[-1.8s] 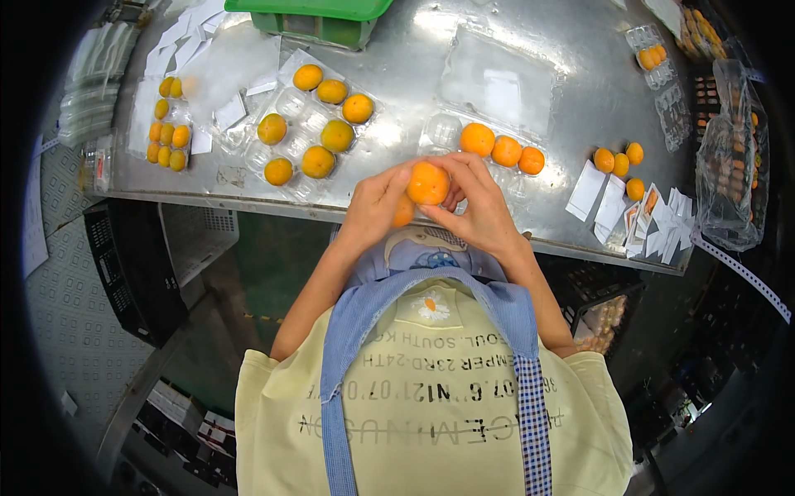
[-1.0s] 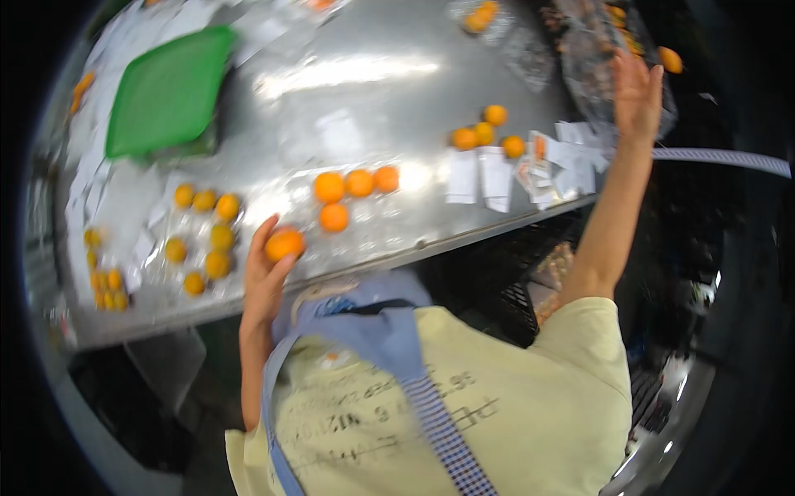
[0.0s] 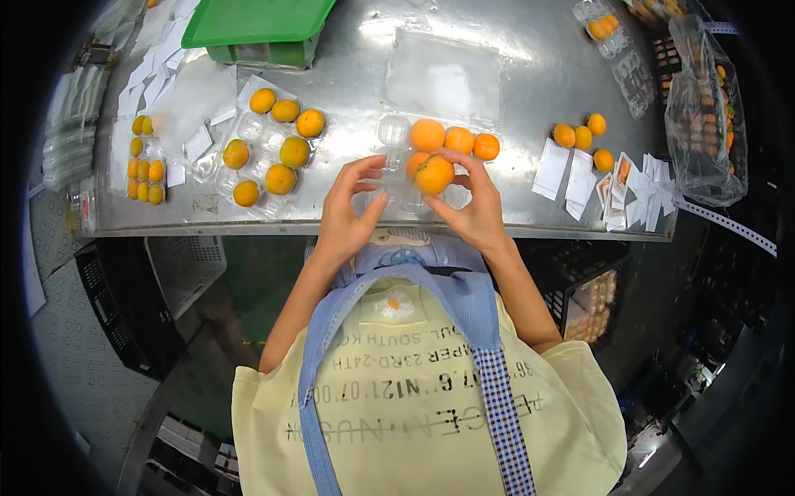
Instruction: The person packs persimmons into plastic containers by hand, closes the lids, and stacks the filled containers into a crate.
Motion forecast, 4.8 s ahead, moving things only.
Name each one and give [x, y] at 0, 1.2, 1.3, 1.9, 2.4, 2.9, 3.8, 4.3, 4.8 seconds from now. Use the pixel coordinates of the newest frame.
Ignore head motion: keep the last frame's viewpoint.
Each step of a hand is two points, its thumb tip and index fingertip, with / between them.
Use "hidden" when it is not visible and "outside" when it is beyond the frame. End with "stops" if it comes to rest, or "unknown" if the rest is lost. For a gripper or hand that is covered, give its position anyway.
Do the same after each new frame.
yellow persimmon: [262, 100] [262, 100] [262, 100] [262, 100] [264, 101] [205, 148] [187, 187] [139, 156] [149, 147]
left hand: [386, 199]/[384, 159] [319, 189]/[317, 180] [301, 192]/[298, 182] [212, 196]/[207, 189] [171, 158]/[164, 152] [186, 159]/[197, 148] [173, 205]/[169, 191] [116, 205]/[120, 198] [122, 193]/[125, 186]
right hand: [431, 196]/[445, 152] [437, 96]/[432, 87] [371, 118]/[368, 110] [257, 107]/[259, 86] [250, 108]/[254, 80] [190, 163]/[176, 137] [175, 202]/[157, 179] [127, 171]/[122, 148] [135, 159]/[130, 144]

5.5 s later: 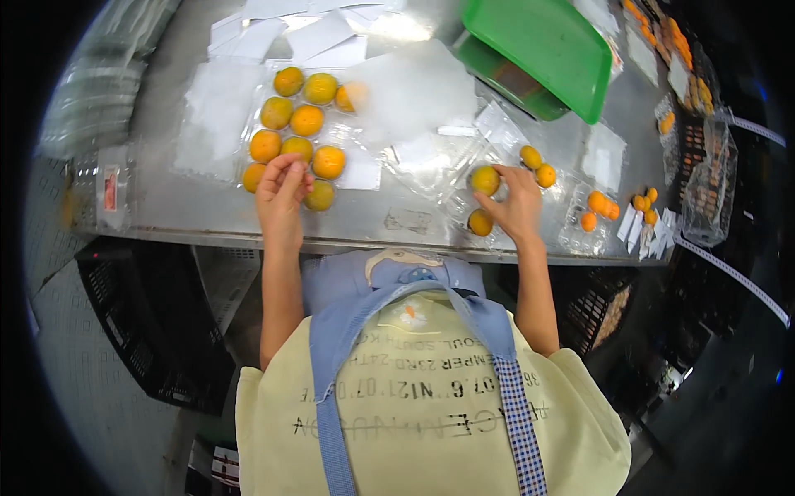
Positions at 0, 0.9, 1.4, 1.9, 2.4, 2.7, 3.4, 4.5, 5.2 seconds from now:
yellow persimmon: [307, 120] [307, 120] [307, 120] [307, 120] [218, 150] [221, 150] [220, 149] hidden hidden
greenish-yellow persimmon: [484, 181] [334, 132] [326, 132] [326, 132] [247, 157] [248, 157] [248, 155] hidden hidden
clear plastic clamshell container: [302, 135] [302, 135] [302, 135] [257, 152] [215, 167] [202, 173] [225, 163] [249, 161] [259, 174]
left hand: [295, 164]/[295, 155] [217, 193]/[214, 188] [196, 177]/[194, 181] [159, 187]/[157, 190] [171, 227]/[151, 225] [159, 224]/[146, 221] [185, 229]/[170, 215] [259, 216]/[266, 204] [233, 227]/[246, 213]
right hand: [483, 191]/[498, 167] [337, 147]/[338, 114] [334, 145]/[334, 110] [342, 190]/[336, 178] [282, 141]/[280, 121] [270, 128]/[254, 112] [277, 121]/[286, 101] [286, 157]/[289, 165] [288, 199]/[287, 210]

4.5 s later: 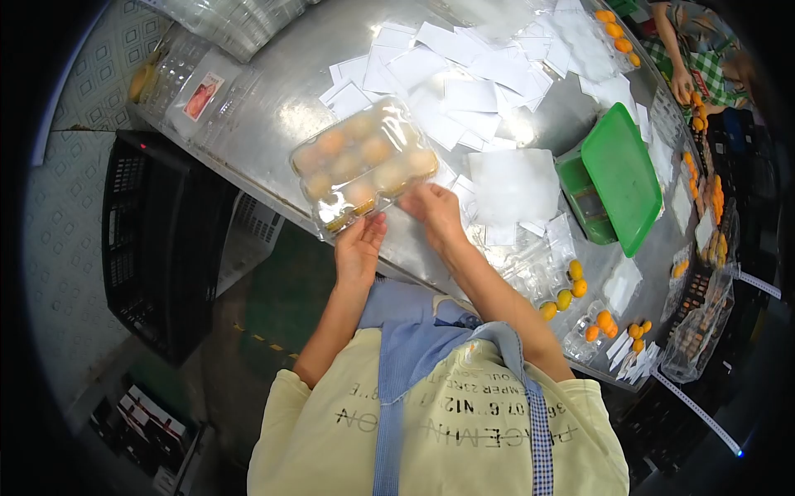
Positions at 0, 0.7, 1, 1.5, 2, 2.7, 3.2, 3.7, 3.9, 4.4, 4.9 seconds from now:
clear plastic clamshell container: [364, 164] [418, 196] [427, 213] [480, 294] [569, 425] [560, 465] [515, 490] [536, 468] [549, 459] [574, 416] [570, 376]
black plastic crate of packed fruit: hidden [565, 417] [565, 417] [565, 417] [565, 417] [565, 417] [566, 421] [565, 424] [566, 423] [552, 406] [550, 406]
left hand: [358, 218]/[368, 211] [332, 214]/[343, 208] [330, 204]/[339, 201] [357, 233]/[356, 202] [556, 397]/[558, 372] [566, 461]/[563, 454] [538, 460]/[547, 454] [546, 454]/[550, 451] [547, 452]/[552, 449] [542, 434]/[535, 433] [541, 436]/[533, 438]
right hand: [413, 184]/[410, 191] [399, 219]/[392, 228] [390, 224]/[387, 235] [437, 289]/[431, 301] [563, 431]/[555, 419] [539, 477]/[541, 471] outside/[501, 492] [532, 474]/[529, 471] [548, 465]/[545, 463] [575, 420]/[576, 416] [576, 378]/[578, 373]

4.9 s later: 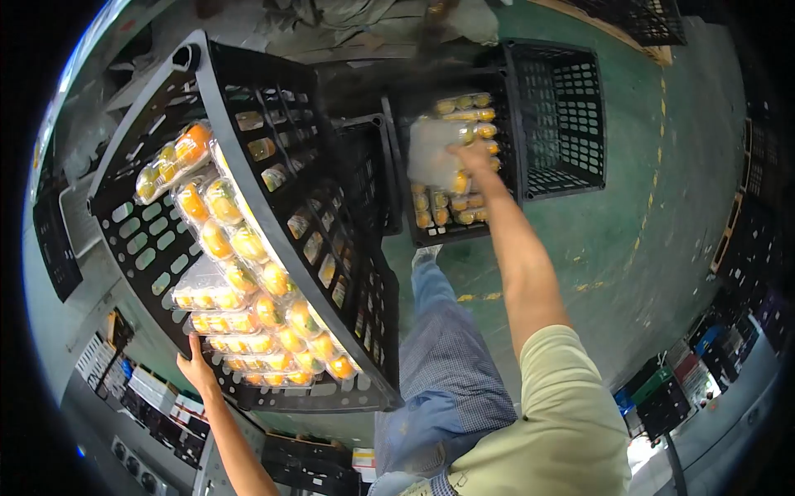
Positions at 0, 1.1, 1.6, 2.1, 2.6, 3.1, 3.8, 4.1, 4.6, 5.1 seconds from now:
clear plastic clamshell container: [441, 153] [435, 200] hidden hidden hidden hidden hidden hidden hidden hidden
black plastic crate of packed fruit: [242, 242] [241, 253] [254, 241] [299, 220] [228, 268] [207, 292] [119, 224] stops
left hand: [191, 332]/[192, 337] [189, 332]/[192, 334] [190, 335]/[192, 336] [188, 335]/[191, 340] [199, 369]/[200, 341] [219, 398]/[221, 394] [69, 287]/[70, 280] [46, 245]/[47, 242] unknown
right hand: [446, 146]/[468, 138] [442, 204]/[445, 204] [410, 169]/[416, 150] [445, 199]/[449, 181] [241, 408]/[234, 403] [220, 399]/[223, 399] unknown

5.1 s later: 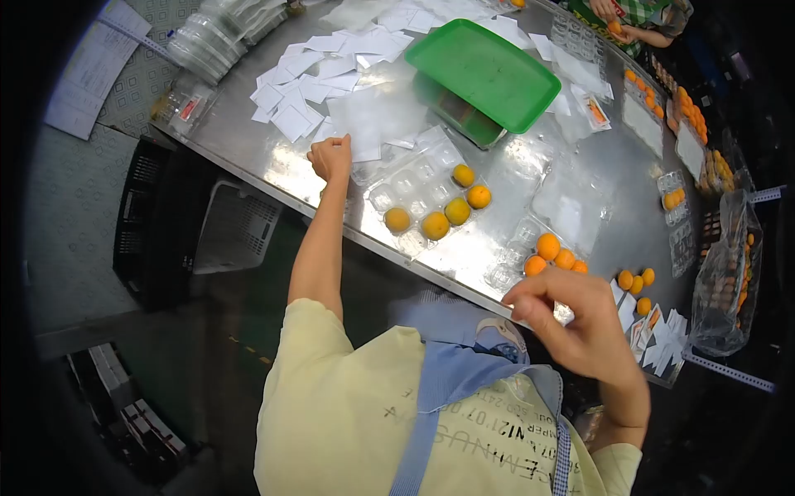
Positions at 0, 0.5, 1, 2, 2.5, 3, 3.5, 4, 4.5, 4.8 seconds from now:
clear plastic clamshell container: [431, 192] [429, 194] [325, 153] [357, 143] stops
deep orange persimmon: [579, 268] [579, 268] [579, 268] [585, 275] [607, 310] [603, 306] [606, 297] [590, 285] [585, 279] [587, 278]
left hand: [350, 138]/[342, 145] [367, 160]/[351, 160] [264, 137]/[254, 150] [506, 247]/[506, 227] [530, 264]/[527, 252] [526, 260]/[521, 250] [609, 310]/[615, 282] [599, 297]/[597, 274] [597, 290]/[593, 266] [597, 292]/[593, 266]
right hand: [519, 310]/[518, 300] [536, 255]/[527, 260] [584, 277]/[580, 275] [580, 284]/[597, 270] [603, 311]/[617, 295] [607, 297]/[604, 299] [629, 291]/[619, 269] [657, 371]/[661, 351] [640, 379]/[642, 364] [653, 368]/[657, 352]

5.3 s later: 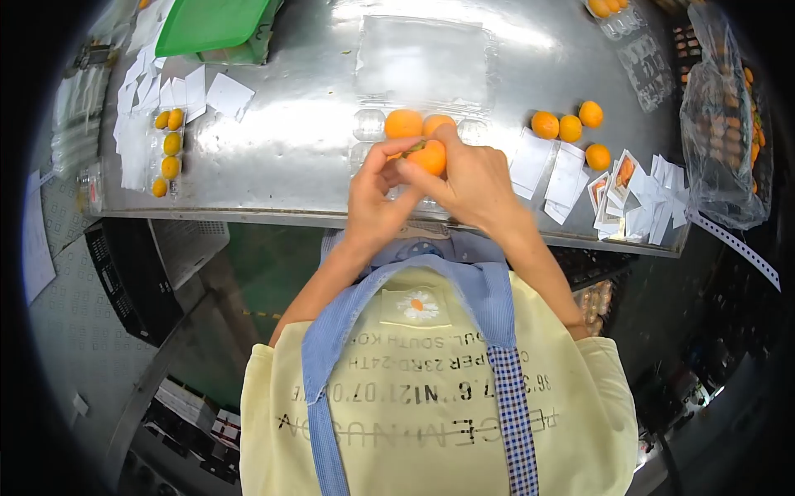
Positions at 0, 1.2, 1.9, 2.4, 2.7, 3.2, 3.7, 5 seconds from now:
deep orange persimmon: [426, 157] [433, 177] [433, 171] [431, 172] [447, 163] [471, 136] [471, 136] hidden
left hand: [431, 184]/[416, 143] [424, 171]/[422, 147] [421, 165]/[430, 153] [418, 165]/[428, 155] [420, 172]/[414, 152] [352, 156]/[351, 147] stops
right hand: [405, 167]/[433, 141] [438, 201]/[432, 152] [422, 192]/[441, 154] [441, 178]/[437, 152] [446, 180]/[453, 144] [466, 153]/[483, 127] [448, 153]/[468, 118] [438, 147]/[443, 116]

